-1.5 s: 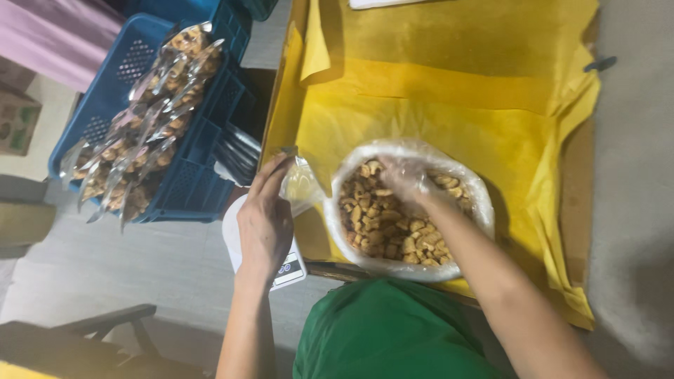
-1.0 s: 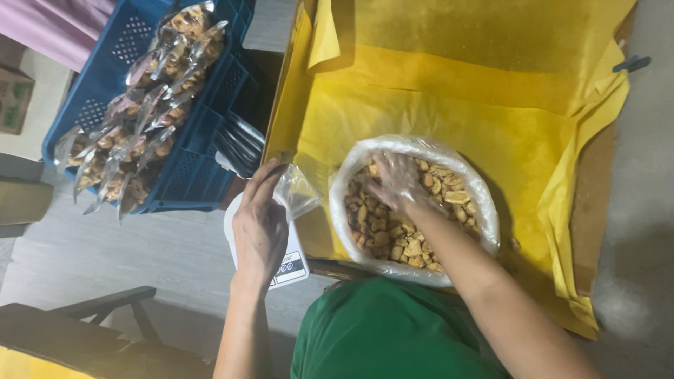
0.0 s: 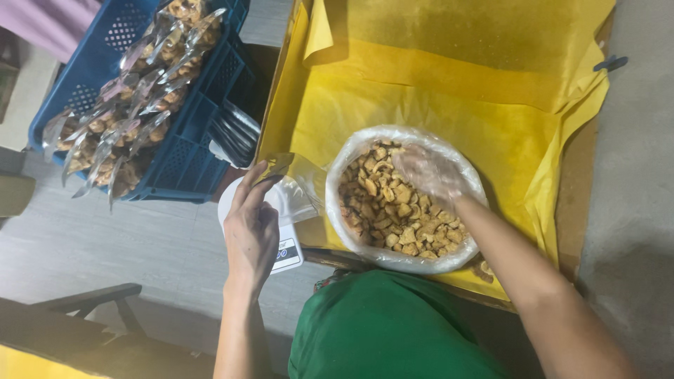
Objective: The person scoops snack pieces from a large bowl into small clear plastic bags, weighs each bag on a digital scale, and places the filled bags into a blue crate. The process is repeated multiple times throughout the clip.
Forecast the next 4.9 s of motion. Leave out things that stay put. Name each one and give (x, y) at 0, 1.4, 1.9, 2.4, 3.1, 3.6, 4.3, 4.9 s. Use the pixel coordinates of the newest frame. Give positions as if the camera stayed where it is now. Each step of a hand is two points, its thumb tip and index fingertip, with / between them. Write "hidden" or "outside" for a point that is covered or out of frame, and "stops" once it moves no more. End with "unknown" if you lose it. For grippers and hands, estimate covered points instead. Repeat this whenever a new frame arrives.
clear plastic snack bag: (295, 188) (375, 195) (440, 201) (444, 210) (388, 178) (366, 183) (357, 182) (361, 178)
handful of snack pieces: hidden (432, 186) (468, 190) (462, 180) hidden hidden hidden hidden
left hand: (262, 213)/(275, 177) (349, 209)/(374, 169) (441, 218)/(430, 172) (450, 209)/(437, 158) (379, 189)/(374, 147) (353, 200)/(346, 156) (343, 202)/(337, 156) (351, 205)/(347, 148)
right hand: (377, 176)/(385, 151) (427, 188)/(417, 177) (508, 152)/(492, 139) (495, 144)/(487, 138) (424, 256)/(425, 220) (411, 181)/(418, 156) (390, 215)/(397, 187) (407, 221)/(400, 201)

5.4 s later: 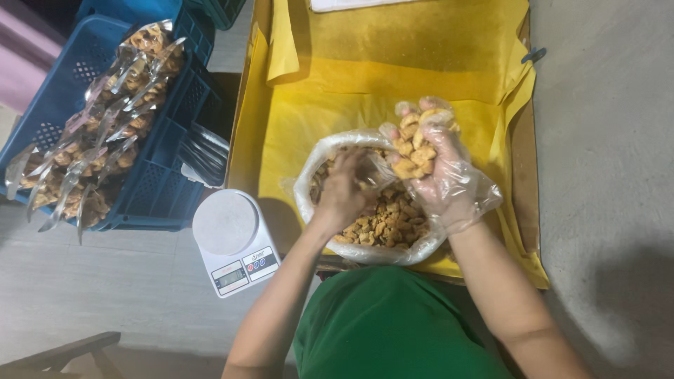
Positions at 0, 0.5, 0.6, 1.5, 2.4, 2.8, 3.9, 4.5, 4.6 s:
clear plastic snack bag: (374, 172) (391, 171) (391, 170) (322, 156) (329, 160) (381, 168) (384, 160) (254, 183) (221, 197)
handful of snack pieces: (414, 145) (407, 146) (393, 168) hidden hidden hidden hidden hidden hidden
handful of snack pieces: hidden hidden hidden hidden (381, 185) (400, 135) hidden hidden hidden
left hand: (379, 190)/(364, 146) (391, 188)/(383, 148) (391, 183)/(386, 146) (305, 175)/(307, 146) (321, 185)/(323, 146) (380, 187)/(375, 148) (354, 171)/(368, 143) (231, 207)/(234, 174) (191, 221)/(187, 186)
right hand: (429, 132)/(425, 114) (420, 123)/(435, 102) (416, 123)/(418, 105) (358, 178)/(359, 168) (378, 190)/(375, 187) (419, 144)/(421, 122) (449, 165)/(440, 145) (386, 185)/(387, 175) (380, 186)/(382, 175)

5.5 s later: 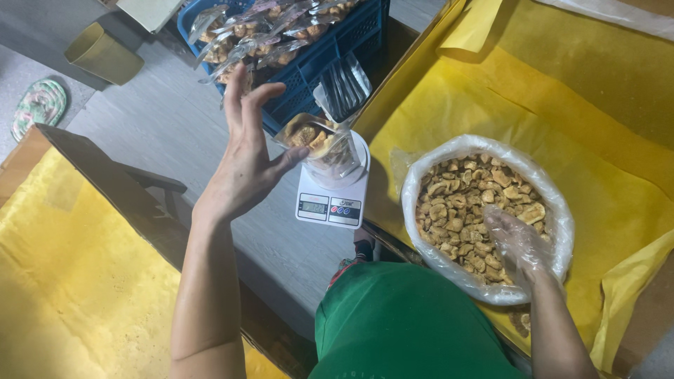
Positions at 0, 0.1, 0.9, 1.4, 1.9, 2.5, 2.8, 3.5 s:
clear plastic snack bag: (324, 146) (324, 146) (420, 97) (576, 136) (510, 145) (494, 169) (472, 178) (465, 179)
left hand: (307, 151)/(278, 92) (312, 160)/(282, 96) (388, 52)/(367, 56) (600, 116)/(589, 89) (540, 128)/(548, 112) (481, 168)/(502, 148) (456, 180)/(458, 173) (456, 174)/(456, 165)
right hand: (486, 221)/(494, 212) (484, 222)/(495, 213) (489, 207)/(469, 193) (550, 207)/(539, 181) (492, 211)/(491, 201) (539, 200)/(529, 196) (477, 229)/(468, 215) (511, 145)/(509, 130)

